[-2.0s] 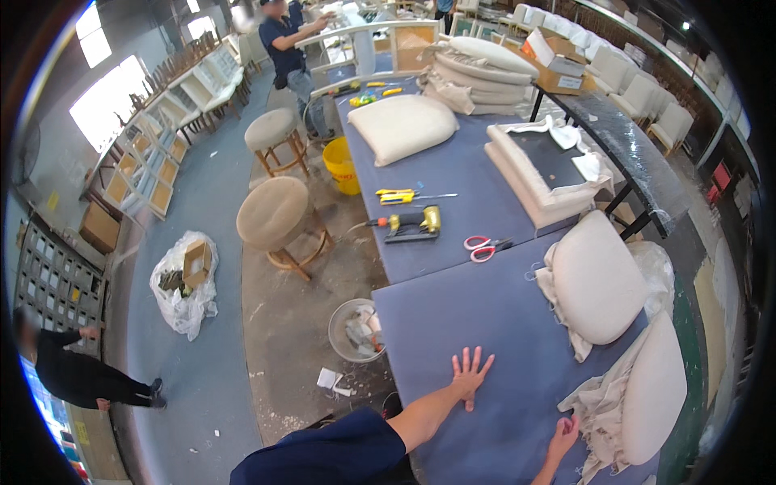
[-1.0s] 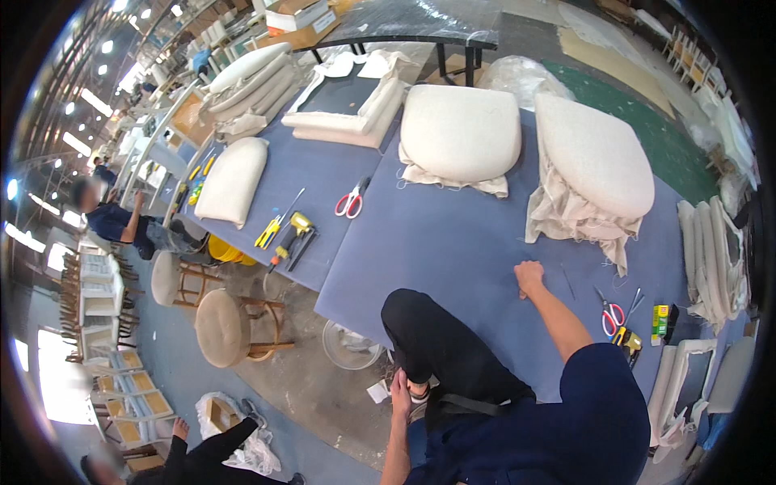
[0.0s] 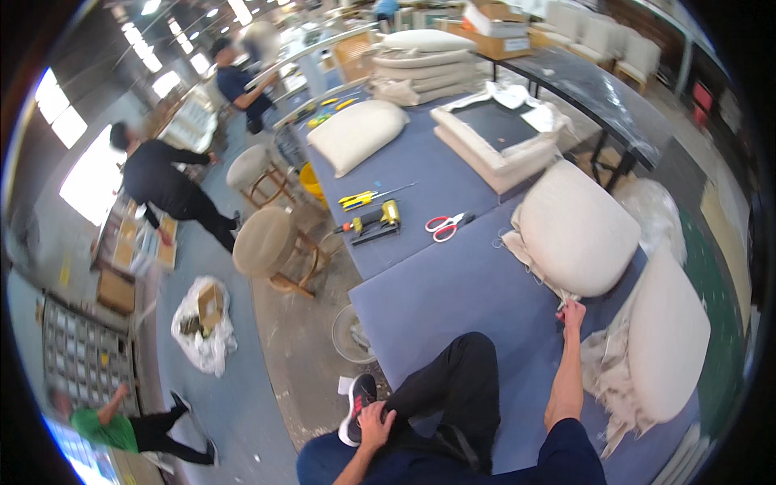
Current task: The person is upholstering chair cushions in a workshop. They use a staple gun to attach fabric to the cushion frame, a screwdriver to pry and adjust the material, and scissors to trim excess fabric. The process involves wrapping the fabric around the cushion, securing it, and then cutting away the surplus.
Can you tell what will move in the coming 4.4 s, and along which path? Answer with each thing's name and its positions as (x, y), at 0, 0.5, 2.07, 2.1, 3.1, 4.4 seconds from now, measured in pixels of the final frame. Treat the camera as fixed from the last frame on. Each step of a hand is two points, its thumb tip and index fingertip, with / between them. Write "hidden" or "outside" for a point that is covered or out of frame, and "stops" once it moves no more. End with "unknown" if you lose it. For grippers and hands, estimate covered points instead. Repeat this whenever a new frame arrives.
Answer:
beige fabric-covered chair cushion: (576, 228) (532, 290) (439, 275) (431, 275) (446, 328) (422, 327)
left hand: (394, 414)/(383, 402) (380, 401)/(378, 398) (385, 326)/(351, 286) (389, 332)/(354, 295) (435, 411)/(428, 388) (362, 347)/(313, 318)
right hand: (562, 295)/(560, 300) (509, 372)/(504, 385) (528, 218)/(555, 201) (510, 217)/(538, 198) (491, 279)/(516, 220) (434, 349)/(379, 298)

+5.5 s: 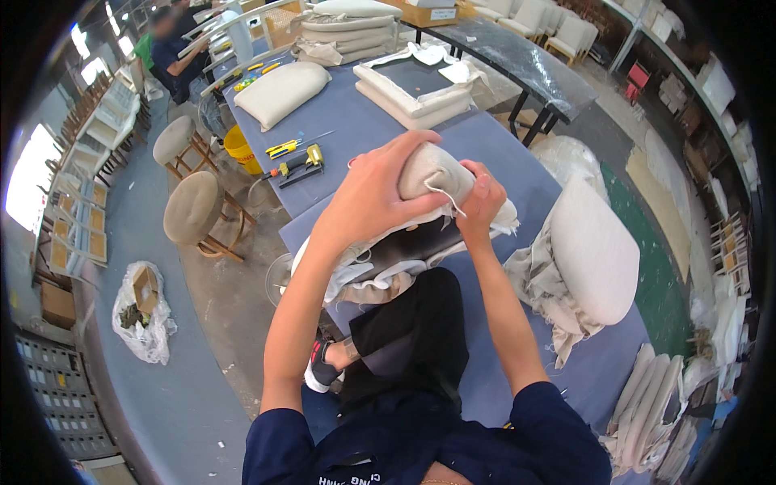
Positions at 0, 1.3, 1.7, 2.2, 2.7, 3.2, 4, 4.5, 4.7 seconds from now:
beige fabric-covered chair cushion: (406, 224) (404, 224) (408, 239) (447, 286) (478, 307) (463, 302) (435, 311) stops
long yellow-handled screwdriver: hidden (532, 416) (532, 416) (532, 416) (526, 416) (530, 380) (501, 401) (517, 404) (537, 411)
left hand: (440, 201)/(430, 143) (401, 226)/(392, 161) (410, 246)/(406, 181) (408, 268)/(401, 208) (499, 258)/(508, 211) (505, 273)/(516, 251) (481, 273)/(504, 253) (471, 268)/(492, 236) (474, 270)/(495, 238)
right hand: (483, 174)/(464, 168) (420, 348)/(432, 330) (420, 351)/(432, 331) (476, 372)/(493, 361) (504, 422)/(520, 423) (500, 388)/(500, 382) (487, 410)/(511, 396) (502, 415)/(528, 399) (524, 423)/(545, 406)

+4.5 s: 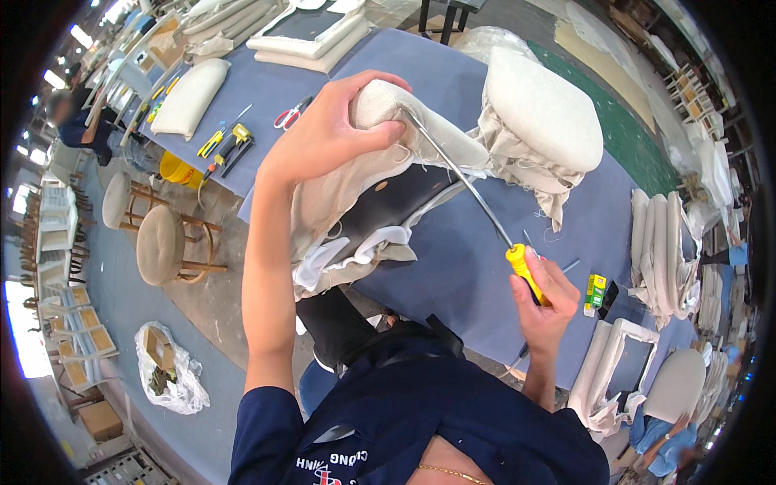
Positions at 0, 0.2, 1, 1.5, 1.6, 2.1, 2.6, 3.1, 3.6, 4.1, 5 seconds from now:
beige fabric-covered chair cushion: (378, 188) (378, 188) (382, 200) (385, 200) (381, 201) (385, 202) (394, 199) (385, 210) (378, 215) (370, 221) (368, 221)
long yellow-handled screwdriver: (514, 251) (539, 251) (470, 207) (441, 212) (426, 230) (419, 246) (421, 229) (426, 213) (416, 227) (498, 262) (490, 317)
left hand: (393, 129)/(405, 97) (398, 131)/(409, 98) (409, 149)/(420, 110) (399, 153)/(419, 109) (395, 153)/(417, 109) (392, 164)/(415, 112) (393, 146)/(404, 119) (393, 162)/(403, 136) (394, 169)/(403, 143) (382, 187)/(399, 154) (417, 141)/(423, 147)
right hand: (511, 278)/(527, 248) (536, 277)/(548, 248) (452, 211)/(456, 216) (427, 216)/(425, 231) (427, 225)/(420, 245) (427, 242)/(416, 270) (411, 232)/(413, 248) (414, 215)/(420, 217) (422, 228)/(409, 234) (511, 258)/(476, 265) (423, 181)/(413, 173)

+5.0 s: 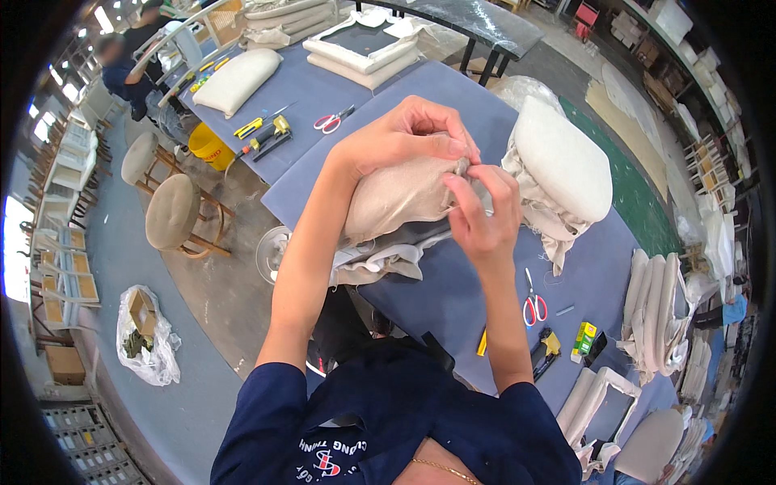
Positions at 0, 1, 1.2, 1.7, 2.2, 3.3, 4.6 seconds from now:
beige fabric-covered chair cushion: (406, 212) (396, 147) (402, 149) (404, 203) (401, 165) (470, 212) (447, 243)
left hand: (460, 154)/(463, 161) (421, 80)/(421, 87) (415, 88)/(418, 88) (421, 190)/(453, 158) (419, 139)/(439, 115) (436, 219)/(442, 151) (464, 257)/(503, 215)
right hand: (456, 191)/(452, 179) (431, 96)/(435, 118) (422, 98)/(427, 115) (437, 193)/(444, 205) (431, 142)/(437, 159) (443, 252)/(454, 250) (537, 302)/(542, 292)

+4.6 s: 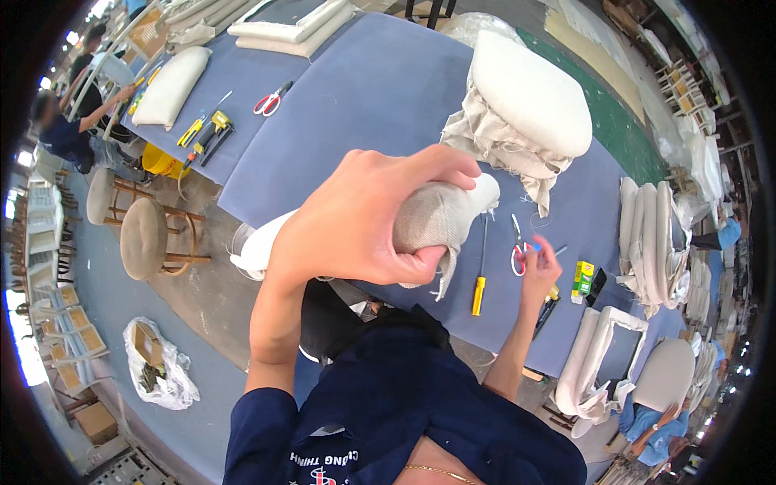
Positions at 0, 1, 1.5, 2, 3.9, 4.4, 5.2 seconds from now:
beige fabric-covered chair cushion: (394, 233) (349, 266) (330, 203) (314, 211) (321, 202) (322, 180) (388, 169)
yellow and black pneumatic staple gun: (548, 307) (548, 307) (548, 307) (550, 301) (446, 216) (526, 277) (507, 296)
small blue plastic piece: (536, 247) (454, 274) (472, 260) stops
left hand: (420, 246)/(462, 183) (437, 280)/(460, 220) (368, 141)/(395, 99) (390, 127)/(403, 88) (373, 137)/(386, 66) (309, 180)/(269, 142) (349, 232)/(311, 192)
right hand: (526, 252)/(530, 240) (474, 251)/(459, 201) (508, 270)/(513, 263) (535, 303)/(559, 294) (450, 224)/(447, 164) (512, 288)/(524, 271) (430, 197)/(470, 142)

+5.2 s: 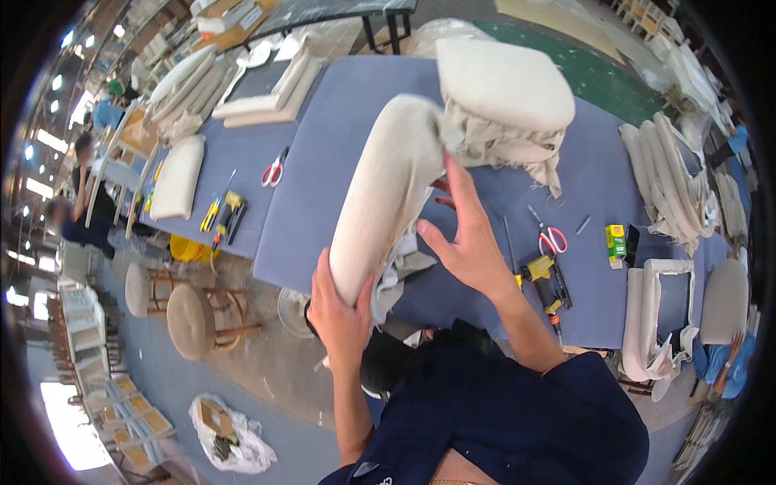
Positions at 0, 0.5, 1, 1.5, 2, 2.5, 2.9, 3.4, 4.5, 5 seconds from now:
beige fabric-covered chair cushion: (386, 206) (367, 200) (393, 209) (392, 183) (397, 169) (346, 243) (323, 268) (323, 268) (323, 268) (376, 276)
small tuft of white batting: hidden hidden hidden hidden (357, 295) (448, 11) (300, 101) (326, 94) (326, 150) (494, 143)
left hand: (372, 271)/(328, 245) (354, 199)/(314, 172) (339, 198)/(304, 178) (339, 194)/(303, 174) (336, 210)/(308, 185) (347, 253)/(321, 220) (309, 121)/(299, 111) (325, 106)/(336, 115) (299, 227)/(303, 227) (440, 256)/(439, 253)
right hand: (431, 220)/(452, 157) (376, 319)/(373, 297) (399, 288)/(400, 274) (349, 285)/(354, 264) (359, 307)/(366, 316) (445, 25)/(443, 37) (310, 113)/(318, 127) (332, 104)/(336, 110) (316, 147)/(333, 153) (490, 126)/(475, 124)

